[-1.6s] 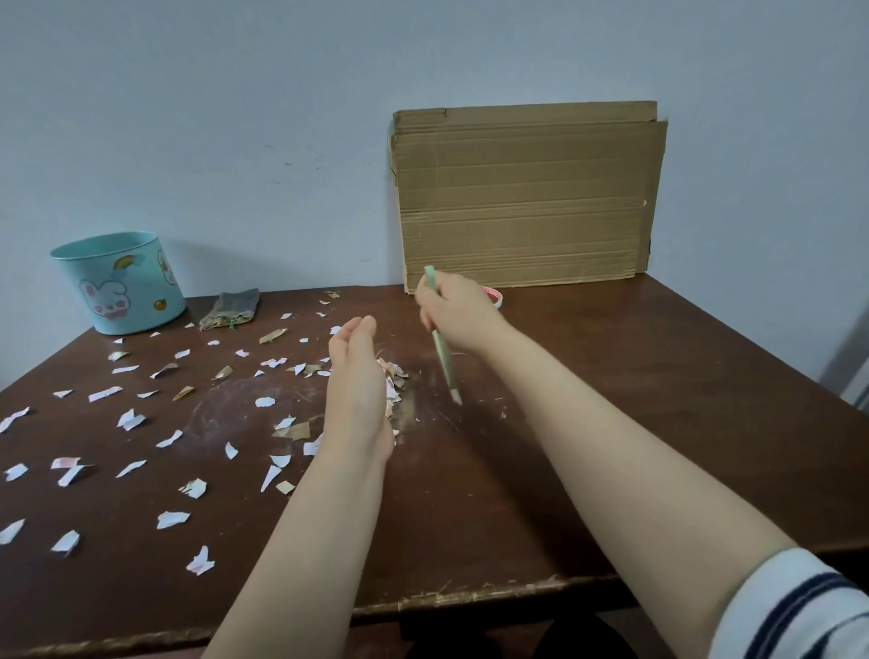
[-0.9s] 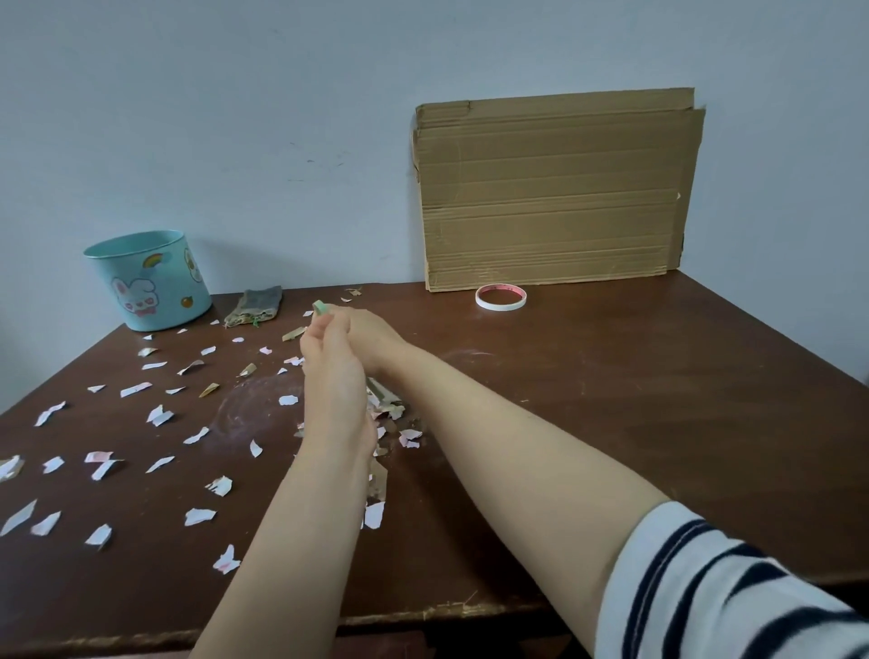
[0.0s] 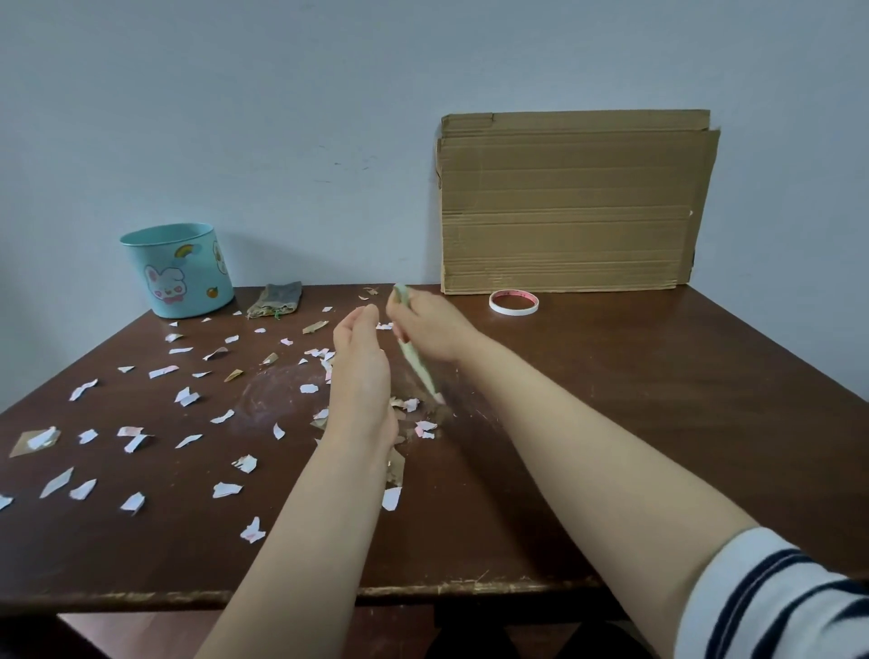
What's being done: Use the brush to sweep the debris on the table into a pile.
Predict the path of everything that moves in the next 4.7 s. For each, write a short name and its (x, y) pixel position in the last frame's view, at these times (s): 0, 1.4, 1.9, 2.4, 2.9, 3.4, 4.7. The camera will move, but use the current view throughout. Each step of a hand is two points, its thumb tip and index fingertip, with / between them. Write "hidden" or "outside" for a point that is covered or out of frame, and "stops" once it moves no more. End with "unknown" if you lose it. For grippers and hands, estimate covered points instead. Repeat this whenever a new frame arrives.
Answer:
light green hand brush: (415, 359) (458, 393) (421, 417) (363, 451) (359, 480) (343, 497) (434, 411)
paper and cardboard scraps: (405, 419) (384, 442) (376, 439) (346, 478) (335, 490) (304, 493) (373, 412)
left hand: (374, 309)/(375, 306) (359, 331)/(358, 326) (347, 353)/(348, 335) (316, 354)/(322, 344) (308, 357)/(326, 352) (269, 345)/(286, 342) (351, 336)/(358, 326)
right hand: (391, 296)/(400, 331) (415, 315)/(428, 337) (383, 337)/(397, 360) (317, 362)/(332, 389) (298, 386)/(313, 413) (280, 403)/(300, 423) (389, 347)/(398, 360)

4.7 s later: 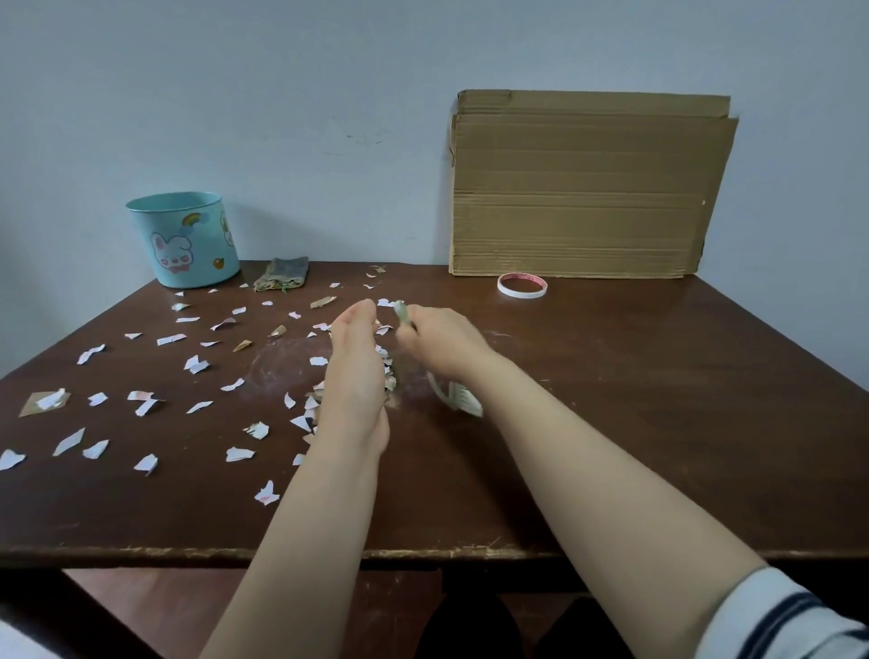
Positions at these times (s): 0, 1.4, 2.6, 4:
light green hand brush: (445, 386) (393, 315) (495, 325) (450, 242)
paper and cardboard scraps: (387, 383) (386, 369) (356, 389) (356, 389)
left hand: (368, 306)/(373, 298) (377, 276)/(384, 274) (394, 301)/(397, 295) (405, 241)/(397, 251)
right hand: (402, 321)/(411, 335) (386, 282)/(390, 300) (492, 256)/(493, 279) (450, 238)/(451, 257)

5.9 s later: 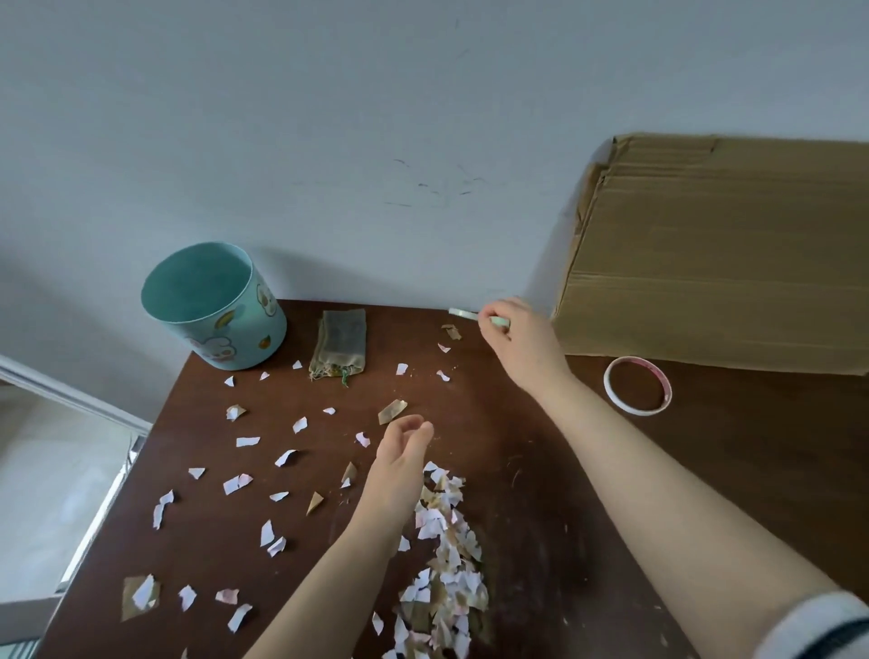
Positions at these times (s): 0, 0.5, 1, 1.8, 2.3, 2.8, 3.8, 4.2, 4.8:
light green hand brush: (475, 317) (454, 390) (448, 356) (475, 386) (485, 323) (435, 385) (403, 358) (396, 376) (396, 385)
paper and cardboard scraps: (447, 561) (447, 560) (446, 555) (446, 550) (440, 547) (438, 547) (452, 553) (451, 532) (451, 532)
left hand: (427, 416)/(430, 409) (417, 400)/(420, 392) (396, 408)/(401, 399) (403, 404)/(406, 396) (410, 410)/(413, 400) (393, 418)/(394, 406) (365, 437)/(367, 424) (360, 436)/(360, 424) (371, 340)/(355, 335)
right hand: (482, 316)/(479, 322) (460, 387)/(459, 396) (454, 358)/(455, 367) (485, 390)/(486, 402) (492, 324)/(489, 329) (445, 385)/(440, 395) (409, 355)/(413, 369) (401, 364)/(404, 382) (404, 381)/(407, 399)

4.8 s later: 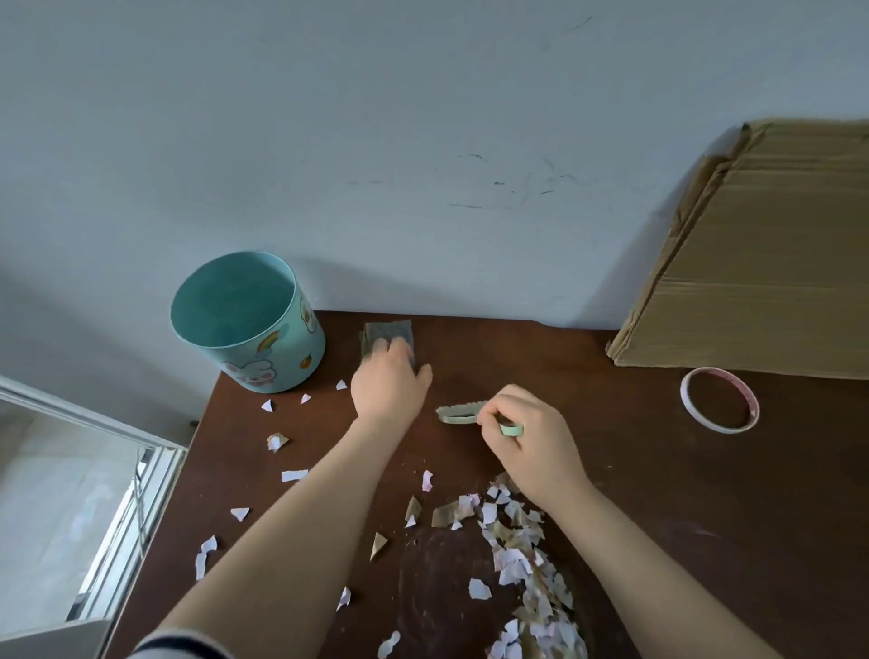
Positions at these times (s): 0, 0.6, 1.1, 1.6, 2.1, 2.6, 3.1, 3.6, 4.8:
light green hand brush: (471, 414) (494, 415) (449, 380) (352, 348) (336, 322) (340, 397) (282, 351) (256, 343) (354, 457)
teal cartoon bucket: (248, 321) (248, 321) (248, 321) (249, 316) (221, 285) (198, 289) (178, 273) (167, 275) (259, 320)
folded gray mesh pouch: (388, 344) (430, 348) (443, 352) stops
paper and cardboard scraps: (530, 571) (530, 571) (530, 571) (530, 571) (530, 571) (527, 551) (465, 522) (346, 453) (376, 489)
left hand: (424, 358)/(404, 352) (445, 348)/(434, 356) (394, 353)/(400, 355) (273, 351)/(254, 325) (221, 319)/(210, 320) (193, 320)/(183, 321) (174, 311)/(166, 311) (163, 312)/(157, 314) (278, 391)/(268, 368)
right hand: (484, 411)/(482, 429) (508, 423)/(502, 435) (462, 380)/(456, 391) (354, 342)/(358, 346) (343, 313)/(342, 324) (338, 370)/(344, 386) (289, 340)/(297, 355) (251, 342)/(249, 344) (365, 440)/(363, 458)

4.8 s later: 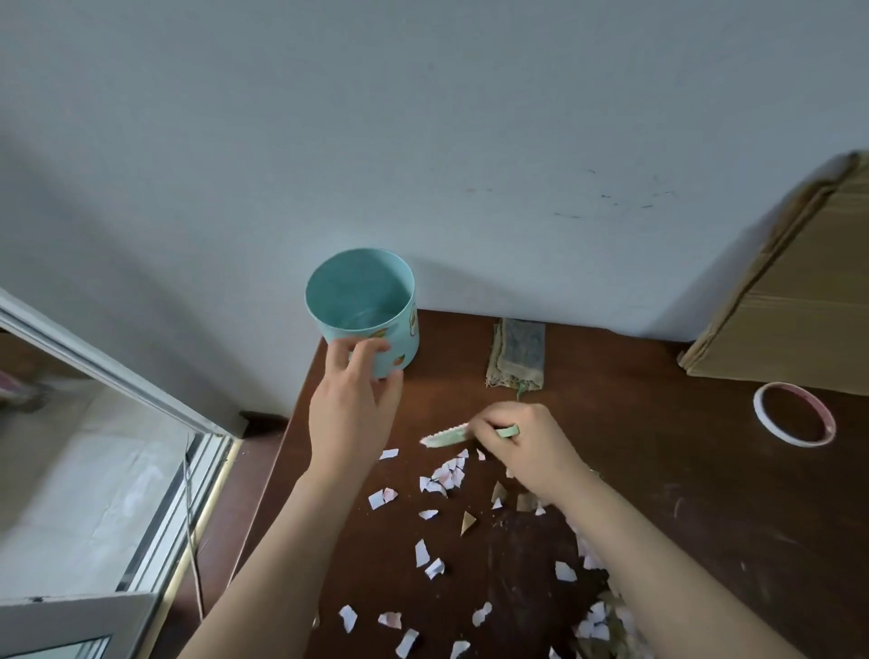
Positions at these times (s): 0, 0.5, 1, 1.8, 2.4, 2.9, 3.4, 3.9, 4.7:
light green hand brush: (459, 435) (468, 513) (498, 509) (521, 531) (469, 548) (375, 440) (383, 464) (422, 543) (383, 528)
paper and cardboard scraps: (451, 476) (590, 623) (601, 642) (613, 646) (599, 656) (593, 528) (592, 527) (597, 517) (599, 527)
left hand: (396, 370)/(387, 348) (431, 536)/(422, 503) (421, 605)/(416, 569) (483, 606)/(474, 575) (432, 575)/(429, 548) (374, 569)/(374, 545) (379, 556)/(381, 535) (370, 553)/(372, 540) (341, 548)/(342, 525)
right hand: (471, 419)/(465, 437) (475, 495)/(489, 523) (511, 497)/(509, 511) (528, 513)/(527, 531) (478, 514)/(502, 559) (385, 442)/(391, 460) (392, 444)/(397, 461) (427, 508)/(437, 537) (396, 502)/(401, 528)

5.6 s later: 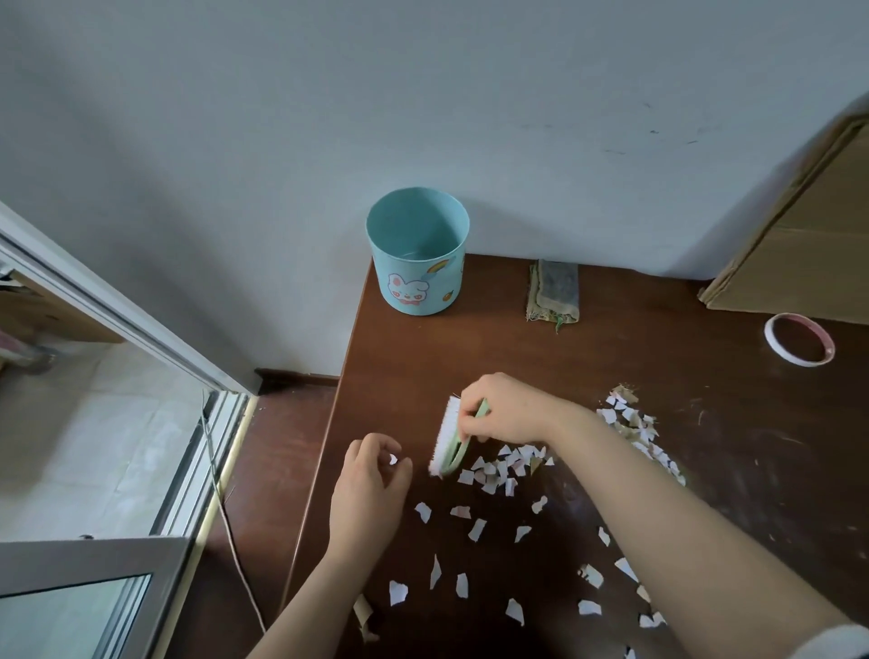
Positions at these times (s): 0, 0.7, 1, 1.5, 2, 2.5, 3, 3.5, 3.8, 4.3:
light green hand brush: (451, 436) (443, 463) (426, 443) (490, 486) (477, 403) (504, 374) (520, 471) (510, 477) (561, 364) (562, 470)
paper and cardboard scraps: (638, 435) (650, 464) (655, 468) (655, 465) (652, 456) (585, 493) (661, 463) (664, 472) (627, 512) (677, 467)
left hand: (404, 455)/(400, 448) (368, 459)/(380, 453) (375, 455)/(383, 447) (412, 451)/(414, 443) (417, 445)/(418, 435) (456, 434)/(457, 427) (458, 441)/(458, 434) (468, 443)/(469, 435) (480, 437)/(481, 431) (499, 434)/(501, 427)
right hand: (459, 427)/(462, 440) (452, 447)/(464, 467) (434, 432)/(440, 454) (501, 461)/(504, 486) (490, 407)/(491, 419) (513, 367)/(508, 379) (517, 446)/(534, 473) (518, 460)/(537, 488) (568, 355)/(564, 370) (570, 455)/(599, 492)

